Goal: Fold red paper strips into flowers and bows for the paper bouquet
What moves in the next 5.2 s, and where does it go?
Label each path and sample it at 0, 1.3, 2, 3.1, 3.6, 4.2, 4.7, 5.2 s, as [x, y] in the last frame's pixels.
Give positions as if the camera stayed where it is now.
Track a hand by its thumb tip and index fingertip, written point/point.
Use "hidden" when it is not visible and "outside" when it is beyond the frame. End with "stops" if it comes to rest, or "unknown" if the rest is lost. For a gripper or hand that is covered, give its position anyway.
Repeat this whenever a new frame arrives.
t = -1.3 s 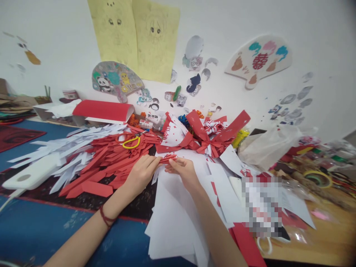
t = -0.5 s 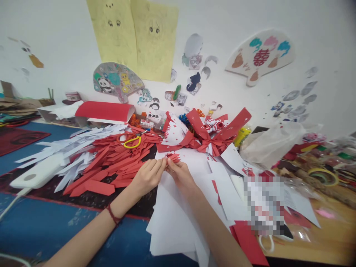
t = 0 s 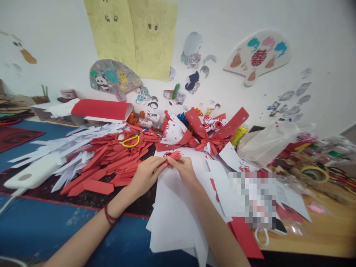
bundle of folded red paper strips: [173, 156] [173, 157] [173, 157] [173, 158] [174, 157] [173, 157] [173, 160] [167, 165]
left hand: [165, 165]/[169, 159] [166, 168]/[168, 162] [165, 165]/[168, 165] [164, 167]/[167, 162] [165, 169]/[168, 161] [164, 167]/[167, 161] [166, 166]/[168, 163] [159, 168]/[163, 165]
right hand: [169, 158]/[168, 162] [169, 158]/[167, 161] [170, 158]/[167, 162] [171, 158]/[168, 161] [171, 157]/[168, 159] [171, 158]/[168, 157] [171, 161]/[175, 159] [167, 167]/[164, 165]

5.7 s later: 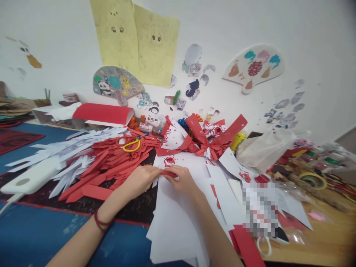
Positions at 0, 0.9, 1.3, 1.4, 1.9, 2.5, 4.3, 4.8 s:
left hand: [158, 175]/[165, 173] [164, 176]/[161, 177] [165, 177]/[164, 174] [165, 177]/[165, 172] [164, 174]/[162, 172] [160, 172]/[159, 172] [158, 136]/[157, 136] [163, 142]/[165, 140]

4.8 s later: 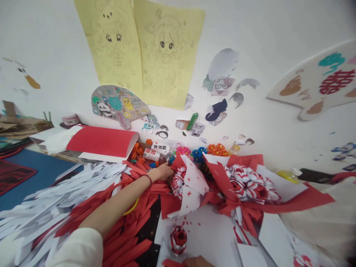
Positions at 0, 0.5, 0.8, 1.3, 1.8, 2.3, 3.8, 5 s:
bundle of folded red paper strips: hidden [184, 261] [215, 253] outside outside outside outside outside
left hand: [173, 179]/[175, 175] [157, 154]/[158, 157] [186, 209]/[181, 213] outside outside outside outside outside

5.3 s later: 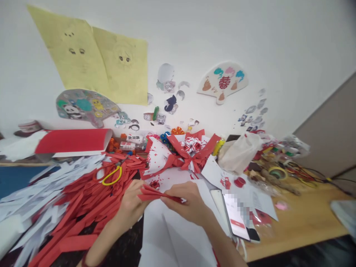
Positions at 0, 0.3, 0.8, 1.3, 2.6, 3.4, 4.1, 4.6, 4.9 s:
bundle of folded red paper strips: [160, 194] [165, 217] [178, 203] [171, 195] [158, 207] [163, 204] [158, 216] [154, 228] [151, 249]
left hand: [155, 196]/[159, 196] [165, 208]/[164, 211] [170, 197]/[168, 207] [167, 205]/[169, 208] [156, 213]/[157, 217] [160, 209]/[159, 212] [152, 216]/[143, 228] [158, 233]/[152, 234] [163, 239]/[158, 247]
right hand: [163, 199]/[165, 205] [169, 218]/[171, 227] [174, 202]/[179, 211] [173, 197]/[169, 205] [159, 212]/[156, 223] [165, 206]/[163, 225] [160, 220]/[156, 236] [160, 233]/[159, 247] [163, 251]/[160, 261]

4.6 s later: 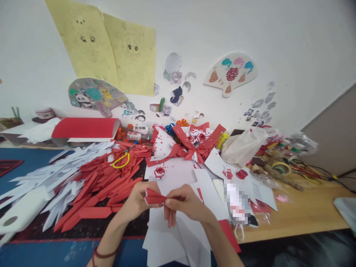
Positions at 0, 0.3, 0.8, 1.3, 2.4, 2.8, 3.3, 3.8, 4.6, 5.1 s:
bundle of folded red paper strips: [161, 199] [159, 214] [164, 207] [168, 175] [175, 174] [173, 176] [175, 180] [173, 175] [166, 169] [167, 168]
left hand: [165, 203]/[159, 205] [169, 208]/[164, 215] [166, 199]/[169, 206] [168, 181]/[169, 188] [176, 177]/[175, 188] [178, 180]/[177, 184] [175, 180]/[172, 184] [172, 175]/[167, 182] [167, 169]/[164, 174] [168, 163]/[165, 169]
right hand: [167, 202]/[166, 213] [170, 214]/[166, 222] [175, 202]/[181, 213] [182, 187]/[176, 190] [183, 186]/[177, 174] [181, 187]/[179, 175] [180, 185]/[176, 179] [175, 180]/[170, 178] [170, 172]/[165, 170] [172, 168]/[167, 171]

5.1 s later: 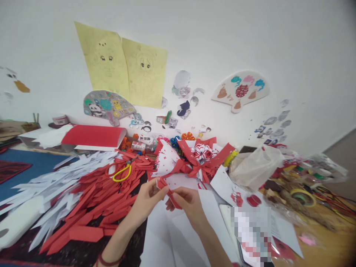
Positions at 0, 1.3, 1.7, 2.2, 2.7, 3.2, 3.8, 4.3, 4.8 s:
bundle of folded red paper strips: [168, 192] [176, 213] [174, 214] [175, 209] [174, 212] [172, 219] [169, 229] [164, 233] [159, 254]
left hand: [170, 186]/[166, 192] [177, 218]/[170, 219] [175, 218]/[168, 220] [176, 217]/[172, 216] [176, 221]/[173, 218] [173, 226]/[170, 226] [170, 241]/[171, 233] [160, 235]/[160, 234] [160, 250]/[164, 260]
right hand: [173, 194]/[168, 195] [178, 219]/[174, 224] [175, 225]/[172, 227] [177, 218]/[172, 222] [175, 222]/[171, 221] [174, 228]/[168, 226] [172, 241]/[165, 231] [168, 240]/[166, 232] [161, 245]/[162, 244]

